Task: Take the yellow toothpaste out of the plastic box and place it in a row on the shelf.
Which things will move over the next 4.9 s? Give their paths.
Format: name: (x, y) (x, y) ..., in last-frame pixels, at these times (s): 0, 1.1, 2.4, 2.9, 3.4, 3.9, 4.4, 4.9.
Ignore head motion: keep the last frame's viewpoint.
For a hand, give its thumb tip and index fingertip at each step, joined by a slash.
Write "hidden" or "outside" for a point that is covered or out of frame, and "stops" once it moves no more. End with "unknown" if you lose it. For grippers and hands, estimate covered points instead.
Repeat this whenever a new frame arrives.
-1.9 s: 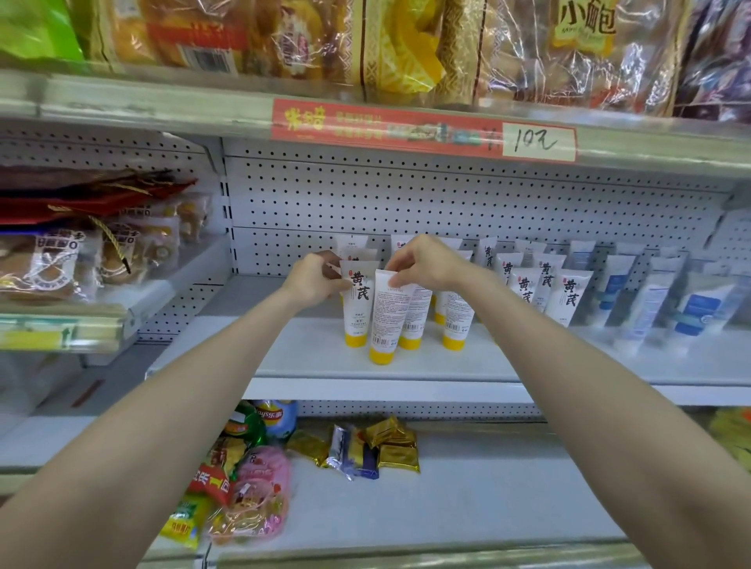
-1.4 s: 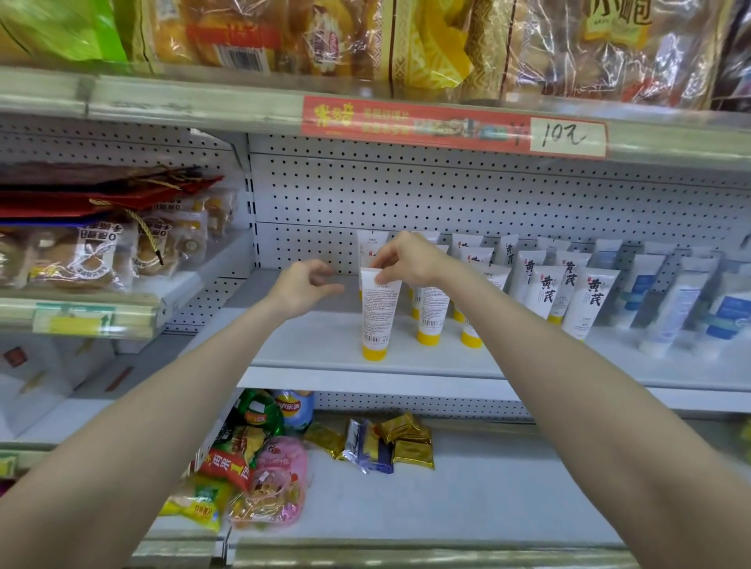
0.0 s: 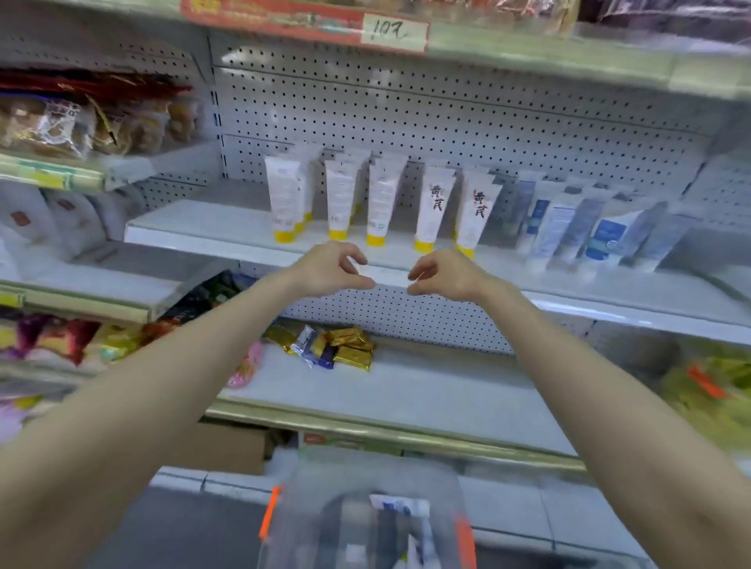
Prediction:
white toothpaste tube with yellow cap: hidden (385, 554) (367, 566) (351, 505) (346, 356) (336, 236) (336, 208) (337, 210)
white toothpaste tube with yellow cap: (413, 554) (413, 554) (393, 568) (396, 497) (396, 360) (392, 239) (381, 217) (379, 218)
left hand: (377, 284)/(367, 265) (374, 543)/(365, 535) (349, 565)/(351, 562) (347, 491)/(340, 496) (352, 336)/(343, 337) (341, 205)/(323, 211) (339, 178)/(329, 181) (340, 177)/(335, 178)
right hand: (405, 292)/(409, 280) (409, 548)/(412, 542) outside/(398, 557) (387, 488)/(389, 484) (390, 347)/(398, 345) (391, 216)/(402, 215) (379, 194)/(382, 181) (377, 194)/(382, 180)

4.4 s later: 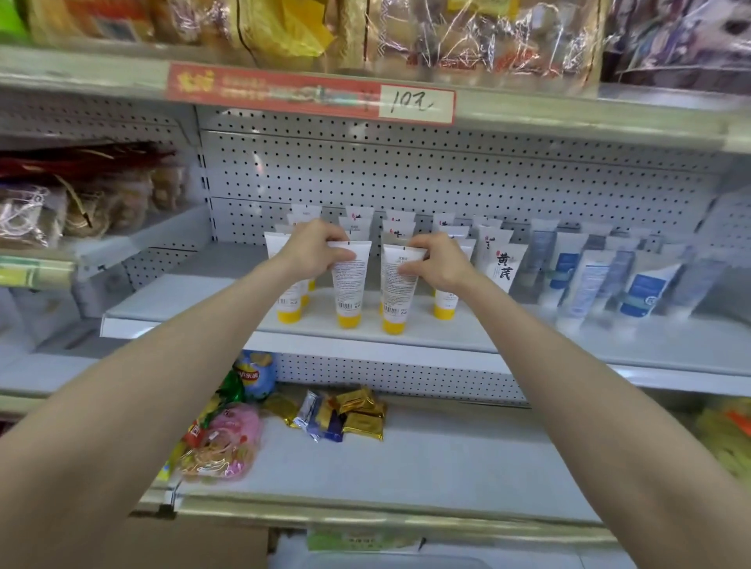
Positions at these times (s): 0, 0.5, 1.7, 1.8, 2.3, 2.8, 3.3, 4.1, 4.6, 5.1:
white toothpaste tube with yellow cap: outside outside outside outside outside outside outside outside outside (393, 543)
white toothpaste tube with yellow cap: outside outside outside outside outside outside outside outside outside (446, 555)
left hand: (353, 255)/(341, 258) (353, 253)/(346, 252) (380, 246)/(373, 222) (397, 261)/(389, 235) (463, 400)/(449, 369) (441, 567)/(430, 541) outside outside outside (393, 519)/(391, 518)
right hand: (399, 268)/(400, 252) (394, 267)/(397, 248) (425, 254)/(425, 237) (439, 262)/(439, 243) (488, 389)/(487, 372) outside/(493, 562) outside outside outside (457, 542)/(457, 539)

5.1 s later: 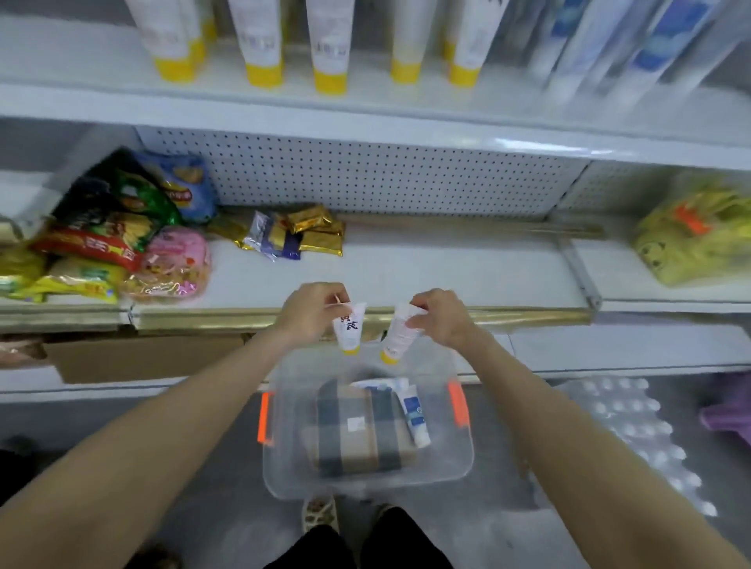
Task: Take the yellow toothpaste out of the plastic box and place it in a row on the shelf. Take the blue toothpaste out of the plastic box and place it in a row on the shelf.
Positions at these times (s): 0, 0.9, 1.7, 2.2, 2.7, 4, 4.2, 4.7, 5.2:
white toothpaste tube with yellow cap: (349, 328) (461, 40) (437, 17) (433, 19) stops
white toothpaste tube with yellow cap: (400, 333) (539, 27) (502, 22) stops
blue and white toothpaste tube: (414, 415) (414, 415) (414, 415) (414, 415) (414, 415) (414, 415) (414, 415) (414, 415) (403, 430)
left hand: (348, 309)/(346, 309) outside outside outside outside (380, 376)/(368, 364) (371, 393)/(358, 379) (368, 395)/(363, 379) (353, 384)/(349, 387)
right hand: (410, 323)/(411, 321) outside outside outside outside (416, 373)/(414, 365) (410, 397)/(412, 393) (403, 412)/(415, 394) (397, 428)/(408, 411)

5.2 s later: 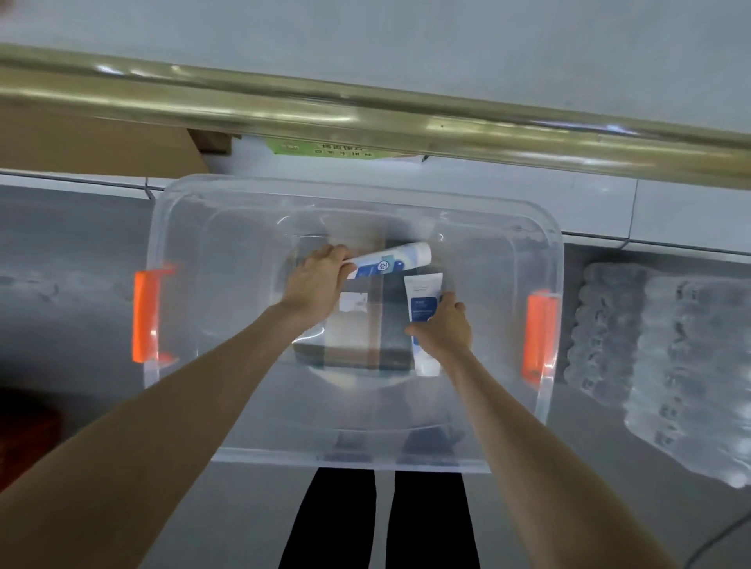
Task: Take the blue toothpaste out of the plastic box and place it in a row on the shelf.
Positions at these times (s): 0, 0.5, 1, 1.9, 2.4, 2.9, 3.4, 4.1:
blue and white toothpaste tube: (387, 262) (342, 308) (509, 376) hidden hidden hidden hidden hidden
blue and white toothpaste tube: (424, 321) (422, 307) (659, 283) hidden hidden hidden hidden hidden
left hand: (349, 256)/(345, 256) (319, 289)/(313, 279) unknown
right hand: (414, 328)/(438, 303) (415, 329)/(438, 308) outside unknown

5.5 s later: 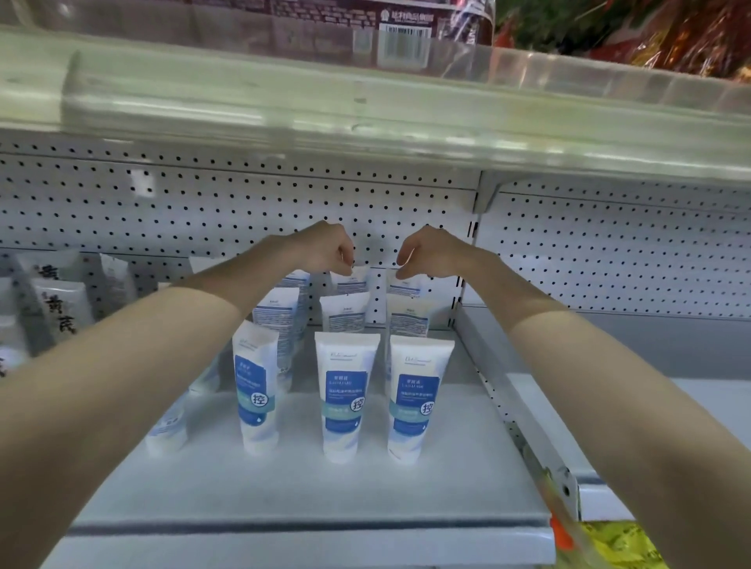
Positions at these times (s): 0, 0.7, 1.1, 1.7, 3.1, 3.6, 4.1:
left hand: (351, 269)/(349, 266) (366, 276)/(361, 276) (359, 276)/(356, 271) (355, 276)/(354, 270) (353, 276)/(348, 273) (366, 273)/(358, 272) (363, 300)/(372, 288)
right hand: (395, 275)/(398, 265) (403, 266)/(407, 271) (399, 269)/(407, 271) (406, 279)/(408, 276) (409, 283)/(406, 274) (401, 267)/(404, 258) (403, 300)/(394, 285)

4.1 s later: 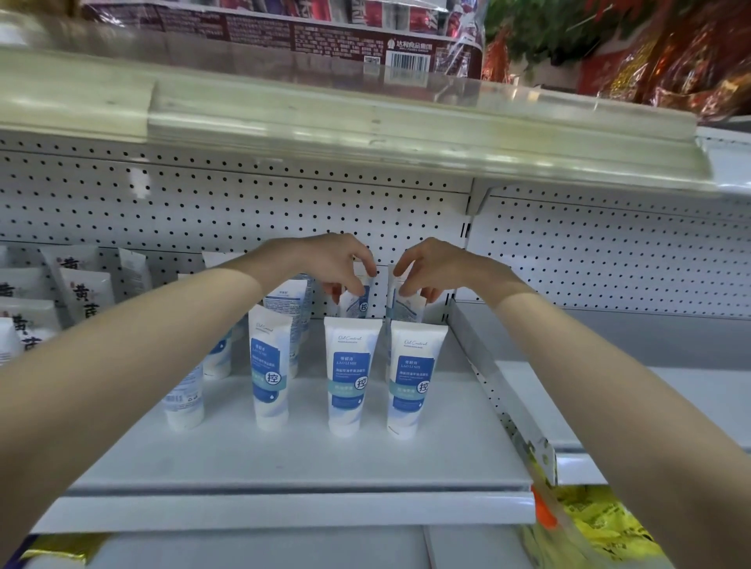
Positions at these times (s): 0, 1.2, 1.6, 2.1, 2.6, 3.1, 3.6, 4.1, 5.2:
blue and white toothpaste tube: (411, 379) (411, 379) (411, 379) (411, 379) (411, 379) (411, 379) (411, 379) (414, 365) (413, 363)
left hand: (366, 291)/(374, 280) (365, 296)/(354, 293) (362, 293)/(351, 292) (360, 292)/(349, 292) (360, 294)/(350, 291) (370, 277)/(367, 272) (364, 349)/(355, 336) (362, 334)/(355, 326) (367, 331)/(361, 323)
right hand: (402, 291)/(394, 278) (415, 305)/(415, 299) (412, 303)/(411, 295) (412, 303)/(409, 295) (415, 304)/(412, 297) (404, 277)/(408, 266) (415, 349)/(411, 328) (421, 341)/(419, 320) (419, 337)/(416, 313)

